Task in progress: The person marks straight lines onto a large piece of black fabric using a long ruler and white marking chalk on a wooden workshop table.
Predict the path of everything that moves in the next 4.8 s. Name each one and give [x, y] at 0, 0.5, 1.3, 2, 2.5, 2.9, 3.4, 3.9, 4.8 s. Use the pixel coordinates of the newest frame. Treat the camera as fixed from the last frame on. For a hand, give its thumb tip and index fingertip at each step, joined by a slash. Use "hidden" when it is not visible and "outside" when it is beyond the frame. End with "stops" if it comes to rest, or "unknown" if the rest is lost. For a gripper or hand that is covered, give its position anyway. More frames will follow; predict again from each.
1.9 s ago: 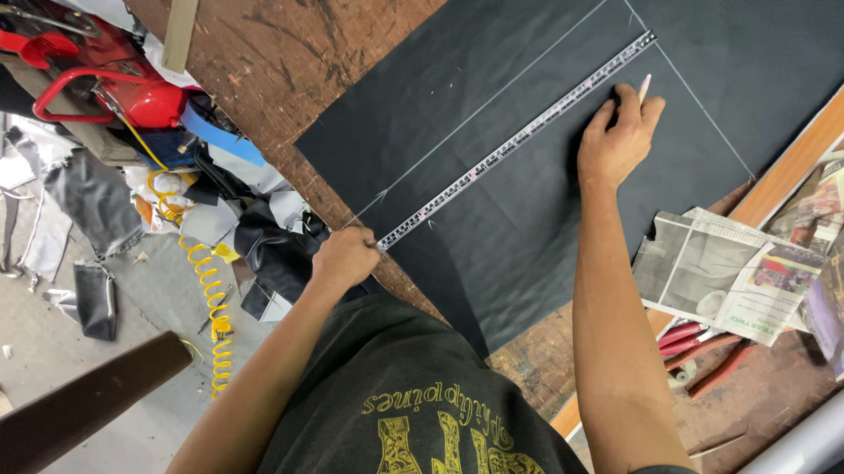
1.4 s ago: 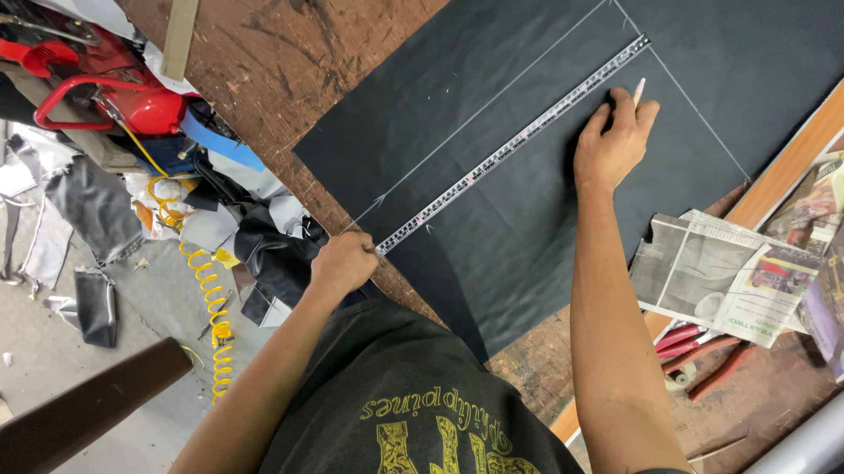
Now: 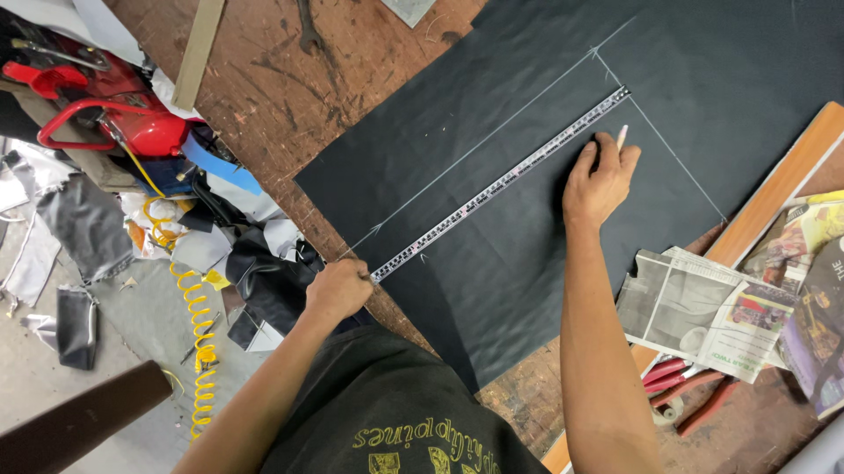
white marking pencil: [621, 138] [592, 134] [629, 141] [624, 141] stops
right hand: [590, 145]/[599, 135] [547, 153]/[576, 127] [593, 149]/[607, 131] [593, 151]/[601, 136] stops

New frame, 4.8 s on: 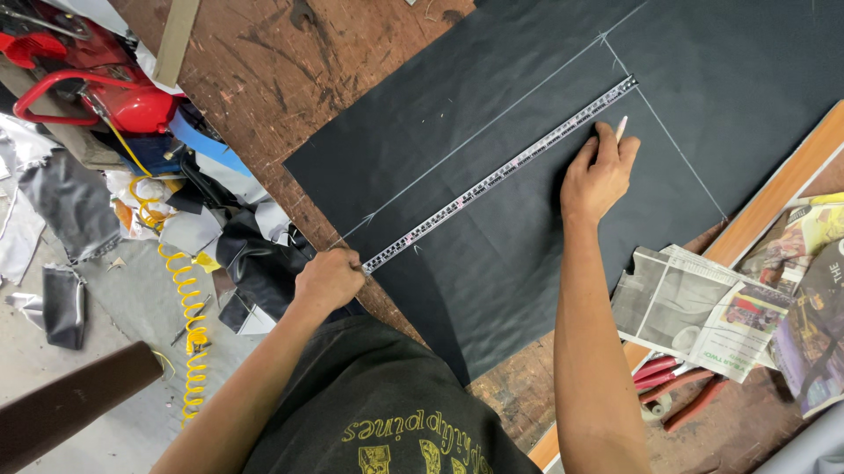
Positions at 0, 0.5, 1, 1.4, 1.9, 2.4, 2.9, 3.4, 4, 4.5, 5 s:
white marking pencil: [620, 130] [618, 134] [595, 153] [578, 167] [576, 166] [626, 112] [620, 96] [617, 125] [614, 101] stops
left hand: [354, 276]/[360, 272] [357, 279]/[361, 273] [358, 276]/[361, 274] [359, 274]/[362, 271] [369, 266]/[364, 269] stops
right hand: [597, 140]/[598, 126] [611, 143]/[630, 114] [605, 147]/[613, 121] [557, 172]/[564, 159] [555, 173]/[560, 160] [594, 114]/[601, 114] [589, 98]/[596, 98] [614, 126]/[622, 108] [612, 99]/[611, 94] stops

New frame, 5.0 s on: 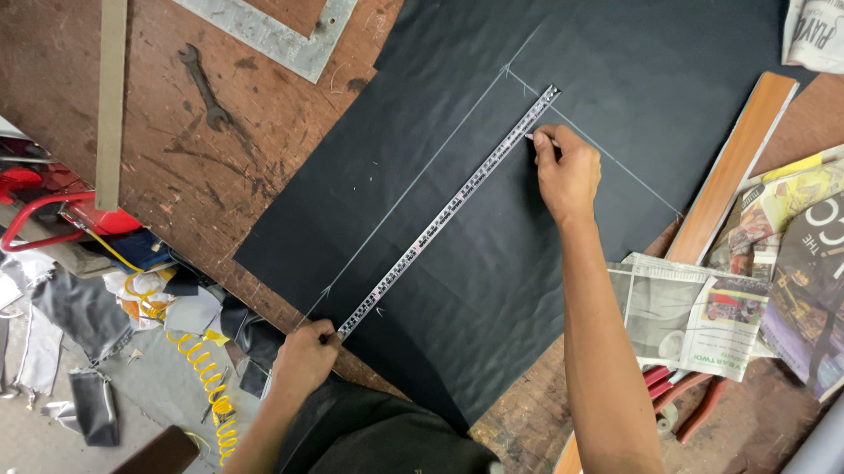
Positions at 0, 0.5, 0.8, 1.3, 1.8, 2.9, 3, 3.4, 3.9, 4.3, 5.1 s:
tape measure with black case: [442, 217] [461, 195] [458, 202] [456, 203] [454, 207] [459, 207] stops
white marking pencil: [541, 138] [550, 129] [547, 135] [544, 133] [543, 134] [533, 173] [528, 170] [523, 175] [513, 179] [516, 184] [476, 218]
left hand: [337, 338]/[335, 339] [344, 326]/[342, 325] [343, 326]/[342, 326] stops
right hand: [539, 136]/[538, 136] [548, 123]/[548, 124] [546, 127]/[549, 125] [541, 126]/[543, 129] [539, 126]/[541, 128] [528, 173]/[528, 168] [523, 172]/[523, 167] [519, 176]/[519, 171] [508, 178]/[508, 172] [514, 185]/[514, 182] [473, 218]/[474, 213]

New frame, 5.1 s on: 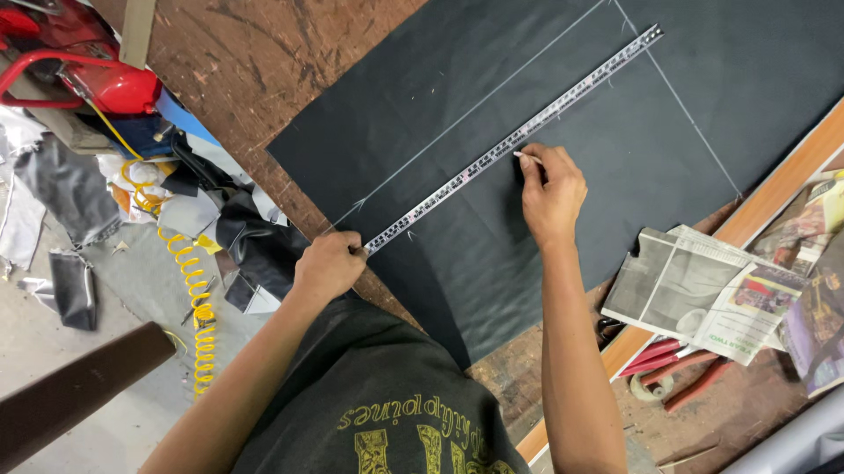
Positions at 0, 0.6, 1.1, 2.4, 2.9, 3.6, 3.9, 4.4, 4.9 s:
tape measure with black case: [505, 145] [505, 154] [509, 147] [509, 139] [503, 141] [428, 195] [390, 260] [383, 278] [386, 269]
white marking pencil: [527, 157] [525, 176] [479, 193] [429, 217] [436, 217] [525, 277] [538, 256] stops
left hand: [362, 254]/[361, 257] [361, 255]/[362, 254] [360, 250]/[360, 253] [359, 247]/[359, 248] [358, 248]/[359, 248] [319, 319]/[316, 321] [324, 335]/[323, 338] [314, 349]/[310, 352] [309, 334]/[307, 334]
right hand: [524, 156]/[526, 151] [523, 171]/[524, 167] [478, 192]/[478, 185] [427, 216]/[430, 210] [439, 218]/[440, 215] [522, 274]/[519, 271] [537, 250]/[530, 251] [545, 254]/[540, 253] [543, 250]/[538, 249]

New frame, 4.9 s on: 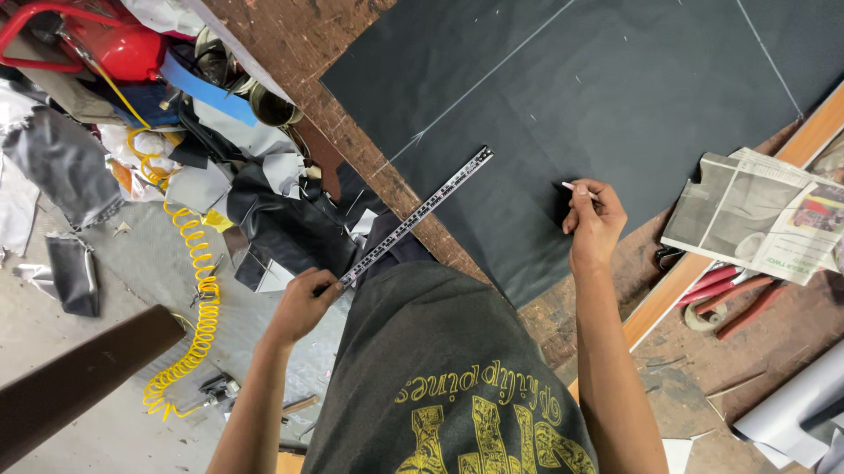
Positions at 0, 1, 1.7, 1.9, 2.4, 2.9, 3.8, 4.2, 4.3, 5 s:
tape measure with black case: [414, 219] [415, 212] [411, 209] [414, 209] [404, 183] [430, 125] [405, 110] [333, 44] [337, 3] outside
white marking pencil: [580, 191] [579, 191] [581, 186] [583, 186] [578, 183] [532, 234] [555, 232] [537, 228] [527, 224] hidden
left hand: [340, 286]/[336, 287] [336, 276]/[333, 277] [337, 274]/[331, 275] [337, 274]/[332, 274] [336, 265]/[333, 270] [360, 216]/[354, 219] [378, 149]/[376, 143] [370, 35]/[345, 4] outside [419, 137]/[480, 86]
right hand: [579, 185]/[573, 185] [579, 184]/[574, 186] [583, 180]/[577, 181] [583, 179]/[577, 180] [581, 177]/[573, 177] [547, 205]/[537, 220] [580, 195]/[563, 182] [562, 193]/[537, 187] [547, 190]/[518, 190] [407, 167]/[436, 141]

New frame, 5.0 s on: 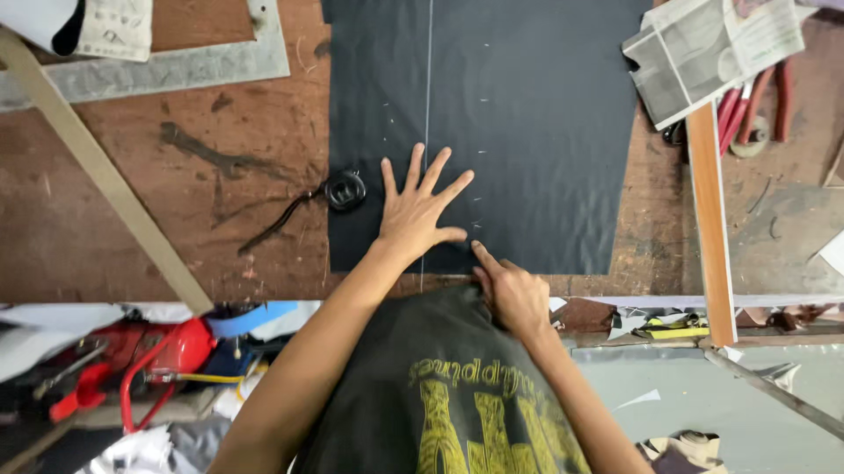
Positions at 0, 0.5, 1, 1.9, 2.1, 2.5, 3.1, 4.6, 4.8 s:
tape measure with black case: [344, 191] [344, 191] [344, 191] [344, 191] [344, 191] [344, 191] [381, 220] [541, 217] [556, 210]
white marking pencil: hidden hidden hidden hidden hidden hidden [591, 261] [622, 216] [596, 239]
left hand: [460, 249]/[468, 182] [457, 252]/[470, 175] [496, 282]/[508, 257] [495, 190]/[482, 156] [473, 231]/[450, 199] [438, 266]/[420, 239] [421, 232]/[403, 194] [544, 311]/[538, 316] [569, 304]/[558, 302]
right hand: [472, 274]/[473, 239] [486, 278]/[484, 235] [540, 242]/[554, 206] [602, 139]/[604, 111] [603, 127]/[601, 103] [601, 142]/[605, 113] [561, 258]/[559, 237] [598, 206]/[594, 202] [573, 234]/[573, 240]

